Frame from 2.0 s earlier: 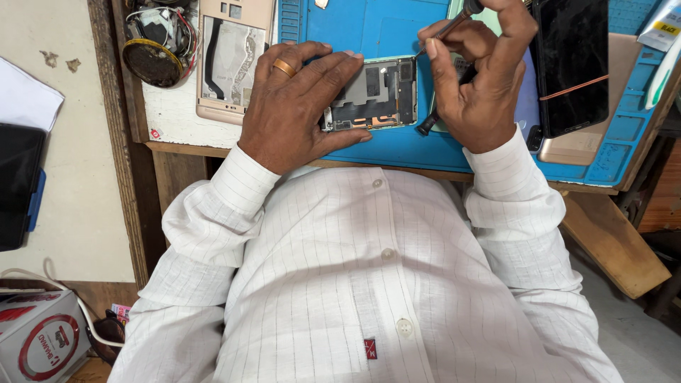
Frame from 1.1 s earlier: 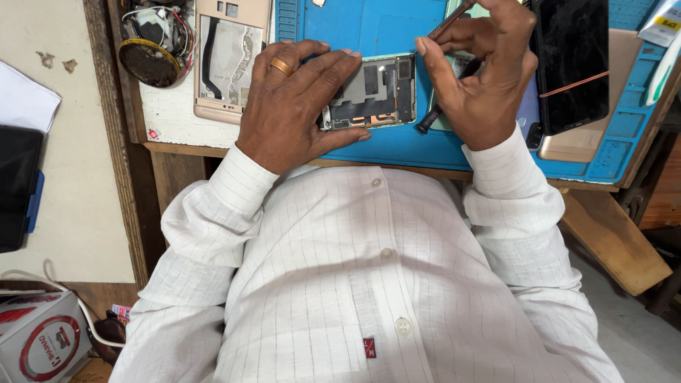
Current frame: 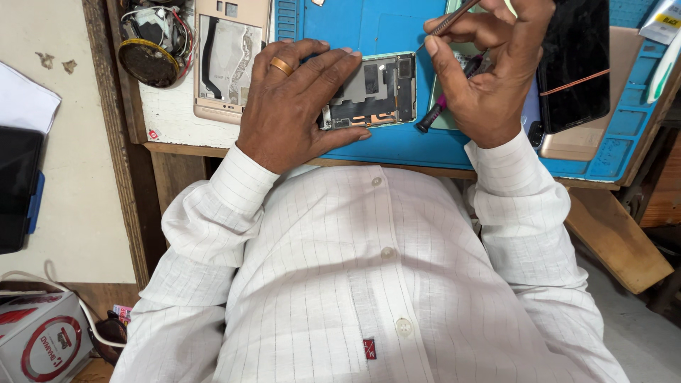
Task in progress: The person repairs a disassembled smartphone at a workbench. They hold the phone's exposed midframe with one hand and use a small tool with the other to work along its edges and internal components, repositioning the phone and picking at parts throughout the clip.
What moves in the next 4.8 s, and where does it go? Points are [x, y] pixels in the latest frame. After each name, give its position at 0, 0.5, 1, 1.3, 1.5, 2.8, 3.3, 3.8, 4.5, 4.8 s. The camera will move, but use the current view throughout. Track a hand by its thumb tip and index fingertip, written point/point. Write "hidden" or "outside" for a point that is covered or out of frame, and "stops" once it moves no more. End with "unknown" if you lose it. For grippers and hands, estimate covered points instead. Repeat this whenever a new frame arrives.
right hand: [430, 31]/outside [430, 37]/[479, 1] [417, 38]/[466, 1] [422, 42]/[464, 6] [418, 38]/outside [435, 33]/[488, 5] [436, 31]/[482, 7] [434, 31]/[479, 3] [430, 33]/outside [428, 36]/[477, 1]

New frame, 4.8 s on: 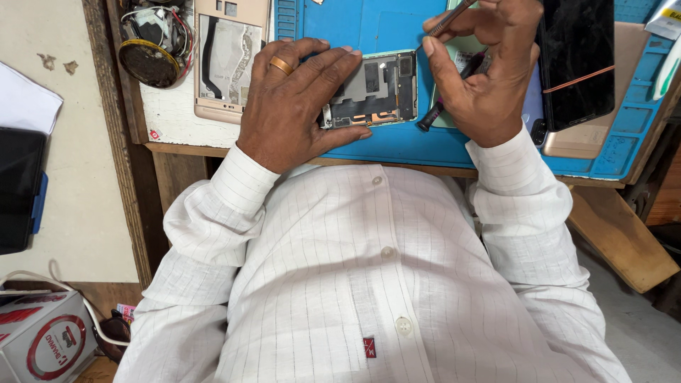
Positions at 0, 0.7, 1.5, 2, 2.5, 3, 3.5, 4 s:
copper precision screwdriver: [453, 14] [465, 12] [463, 11] [463, 13] [465, 13] [466, 12] [471, 18] [475, 16]
left hand: [367, 141]/[354, 55] [367, 141]/[355, 55] [368, 141]/[354, 58] [367, 141]/[353, 60] [368, 140]/[354, 61] [368, 141]/[353, 63] [386, 94]/[372, 46] [380, 41]/[374, 41]
right hand: [428, 34]/outside [440, 31]/outside [436, 31]/outside [437, 31]/outside [440, 30]/outside [441, 26]/outside [440, 37]/outside [446, 32]/outside

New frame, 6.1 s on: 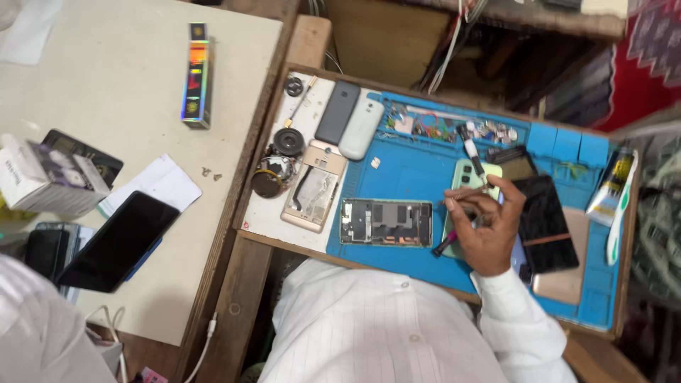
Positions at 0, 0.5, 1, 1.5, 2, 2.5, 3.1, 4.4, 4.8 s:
copper precision screwdriver: [471, 193] [467, 193] [470, 190] [460, 183] [446, 189] stops
right hand: [450, 205]/[486, 180] [447, 205]/[480, 177] [449, 203]/[485, 176] [445, 196]/[474, 167] [434, 201]/[459, 170] [432, 202]/[454, 172] [423, 204]/[445, 176] [432, 204]/[453, 176] [432, 202]/[454, 174]

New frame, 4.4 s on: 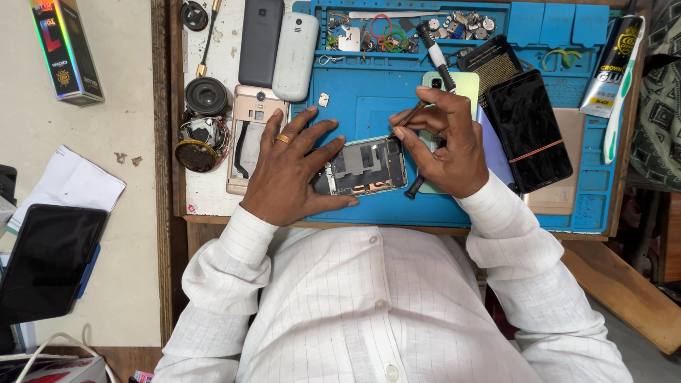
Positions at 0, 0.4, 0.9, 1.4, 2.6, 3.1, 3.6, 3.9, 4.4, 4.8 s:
copper precision screwdriver: [411, 115] [410, 113] [404, 120] [401, 121] [399, 119] [434, 90] [591, 78] [552, 90] [409, 108] [474, 87]
pink and black screwdriver: [424, 174] [424, 174] [424, 174] [424, 174] [424, 174] [424, 174] [470, 163] [507, 178] stops
left hand: [354, 211]/[339, 146] [355, 209]/[338, 145] [353, 209]/[339, 145] [355, 209]/[338, 146] [357, 209]/[339, 145] [374, 210]/[361, 161] [448, 194]/[443, 179] [458, 236]/[462, 211] [360, 207]/[349, 141] [360, 204]/[344, 147]
right hand: [401, 130]/[420, 90] [401, 127]/[420, 88] [392, 133]/[411, 96] [391, 134]/[410, 96] [389, 135]/[404, 94] [415, 112]/[457, 64] [538, 100]/[657, 54] [505, 112]/[599, 65] [397, 123]/[420, 77] [449, 103]/[503, 56]

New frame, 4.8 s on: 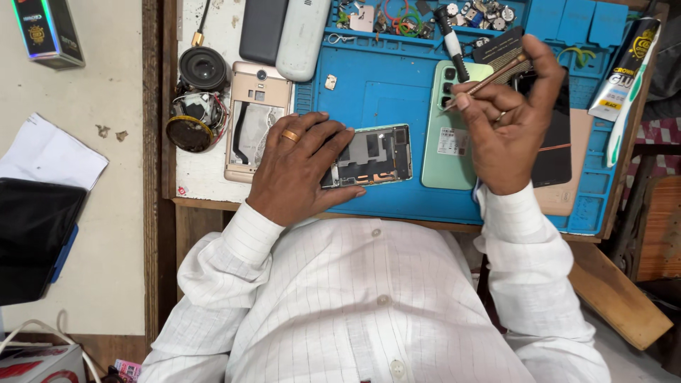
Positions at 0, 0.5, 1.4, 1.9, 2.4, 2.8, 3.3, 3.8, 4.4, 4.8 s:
copper precision screwdriver: [487, 81] [431, 103] [414, 108] [410, 111] [398, 111] [402, 105] [407, 106] [411, 105] [412, 105] [422, 101]
right hand: [460, 96]/[522, 50] [414, 116]/[453, 76] [401, 120]/[427, 84] [400, 122]/[419, 83] [396, 121]/[409, 82] [395, 119]/[413, 76] [397, 118]/[419, 72] [399, 119]/[422, 74] [397, 122]/[427, 77] [410, 116]/[442, 70]

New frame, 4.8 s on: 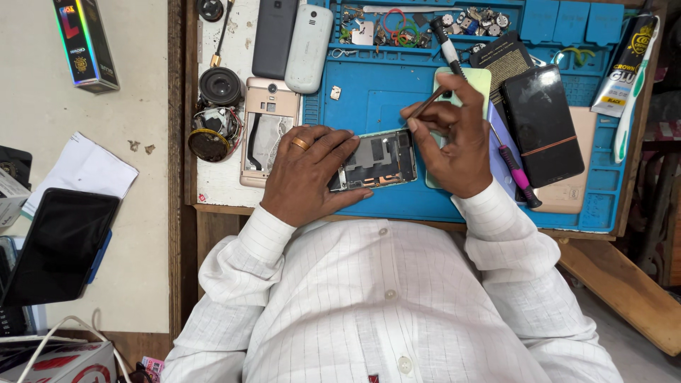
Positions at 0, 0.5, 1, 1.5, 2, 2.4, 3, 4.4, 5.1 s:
copper precision screwdriver: [424, 106] [419, 106] [427, 103] [436, 104] [431, 130] [429, 128] [419, 136] [401, 137] [399, 138]
left hand: [368, 196]/[354, 141] [368, 196]/[354, 141] [379, 176]/[364, 134] [385, 125]/[380, 120] [373, 203]/[362, 140] [375, 196]/[359, 139] [375, 197]/[359, 140] [375, 187]/[359, 133] [375, 187]/[359, 133]
right hand: [413, 120]/[441, 76] [409, 123]/[432, 78] [410, 122]/[448, 74] [417, 120]/[459, 79] [415, 147]/[443, 106] [413, 143]/[441, 105] [407, 148]/[429, 116] [404, 148]/[409, 119] [402, 147]/[409, 117]

